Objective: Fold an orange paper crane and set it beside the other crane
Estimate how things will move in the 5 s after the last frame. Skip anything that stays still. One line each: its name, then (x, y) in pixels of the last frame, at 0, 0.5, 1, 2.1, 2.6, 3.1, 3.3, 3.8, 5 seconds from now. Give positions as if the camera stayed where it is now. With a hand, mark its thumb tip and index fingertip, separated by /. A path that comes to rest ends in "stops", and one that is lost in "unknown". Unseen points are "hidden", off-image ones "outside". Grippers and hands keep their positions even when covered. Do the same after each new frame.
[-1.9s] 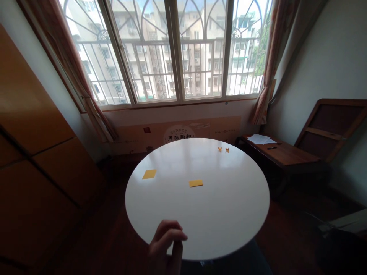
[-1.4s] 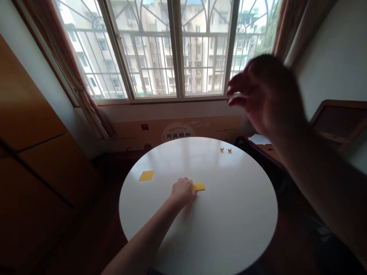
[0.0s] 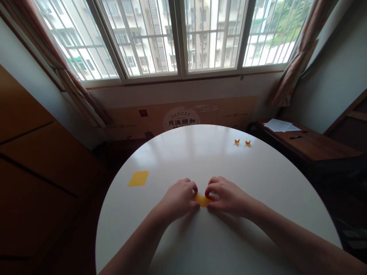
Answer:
folded orange origami paper: (203, 201) (203, 203) (204, 202) (206, 191) (208, 192) (210, 198) (208, 199) (213, 194) (206, 187)
left hand: (195, 204)/(197, 198) (196, 205)/(198, 200) (197, 204)/(201, 204) (202, 192)/(207, 189) (205, 186)/(205, 191) (207, 192)/(207, 194) (204, 196)/(206, 198) (194, 191)/(194, 192) (201, 178)/(197, 191)
right hand: (211, 206)/(207, 201) (212, 205)/(207, 203) (211, 202)/(207, 198) (207, 191)/(211, 198) (208, 190)/(210, 193) (208, 193)/(209, 195) (211, 197)/(210, 200) (218, 193)/(218, 196) (215, 187)/(217, 188)

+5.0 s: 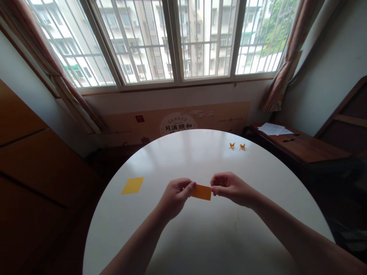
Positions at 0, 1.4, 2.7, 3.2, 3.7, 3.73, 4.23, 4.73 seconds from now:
folded orange origami paper: (201, 192) (204, 200) (209, 212) (209, 213) stops
left hand: (197, 182)/(193, 196) (195, 202)/(202, 202) (204, 236)/(212, 238) (204, 237)/(208, 241) unknown
right hand: (211, 191)/(213, 192) (207, 209)/(204, 208) (214, 220)/(215, 223) (214, 216)/(215, 220) (213, 214)/(218, 219) stops

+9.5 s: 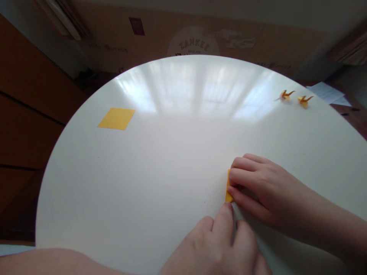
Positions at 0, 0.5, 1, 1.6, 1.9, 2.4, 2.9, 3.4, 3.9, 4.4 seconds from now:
folded orange origami paper: (229, 189) (233, 188) (230, 184) (232, 183) (233, 183) (236, 182) (239, 182) (231, 178) (232, 173) hidden
right hand: (232, 187)/(242, 199) (235, 187)/(235, 191) (237, 190)/(232, 200) (238, 192)/(231, 200) (239, 191)/(229, 198) (248, 172)/(238, 174) (248, 143)/(239, 141) (251, 134)/(241, 133) (243, 132)/(235, 132) (246, 133)/(236, 134)

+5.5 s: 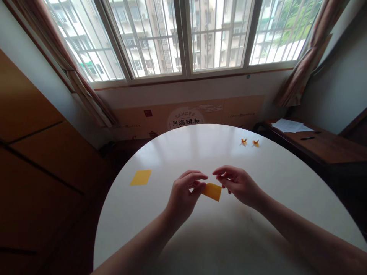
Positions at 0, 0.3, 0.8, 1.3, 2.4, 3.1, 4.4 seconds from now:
folded orange origami paper: (212, 192) (212, 190) (214, 176) (210, 176) (217, 187) (218, 198) (221, 206)
left hand: (204, 184)/(209, 181) (207, 185)/(206, 180) (208, 180)/(209, 186) (207, 180)/(205, 191) (207, 183)/(205, 181) (202, 182)/(200, 185) (213, 194)/(208, 198)
right hand: (218, 178)/(213, 177) (215, 190)/(209, 184) (213, 178)/(214, 182) (216, 176)/(213, 172) (214, 182)/(215, 185) (213, 190)/(217, 192) (212, 197)/(214, 199)

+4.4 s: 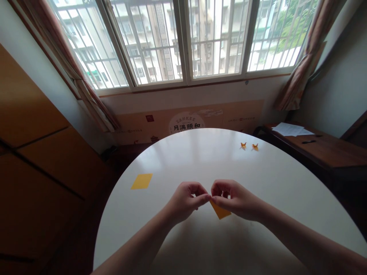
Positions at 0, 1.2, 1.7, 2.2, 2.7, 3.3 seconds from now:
folded orange origami paper: (220, 209) (217, 204) (215, 195) (213, 200) (215, 204) (220, 191)
left hand: (213, 197)/(207, 201) (211, 191)/(205, 196) (207, 184)/(202, 190) (209, 196)/(208, 196) (204, 203)/(207, 204) (201, 187)/(201, 190)
right hand: (212, 200)/(214, 201) (220, 200)/(223, 202) (215, 188)/(213, 189) (211, 196)/(212, 200) (213, 200)/(213, 205) (219, 186)/(220, 191)

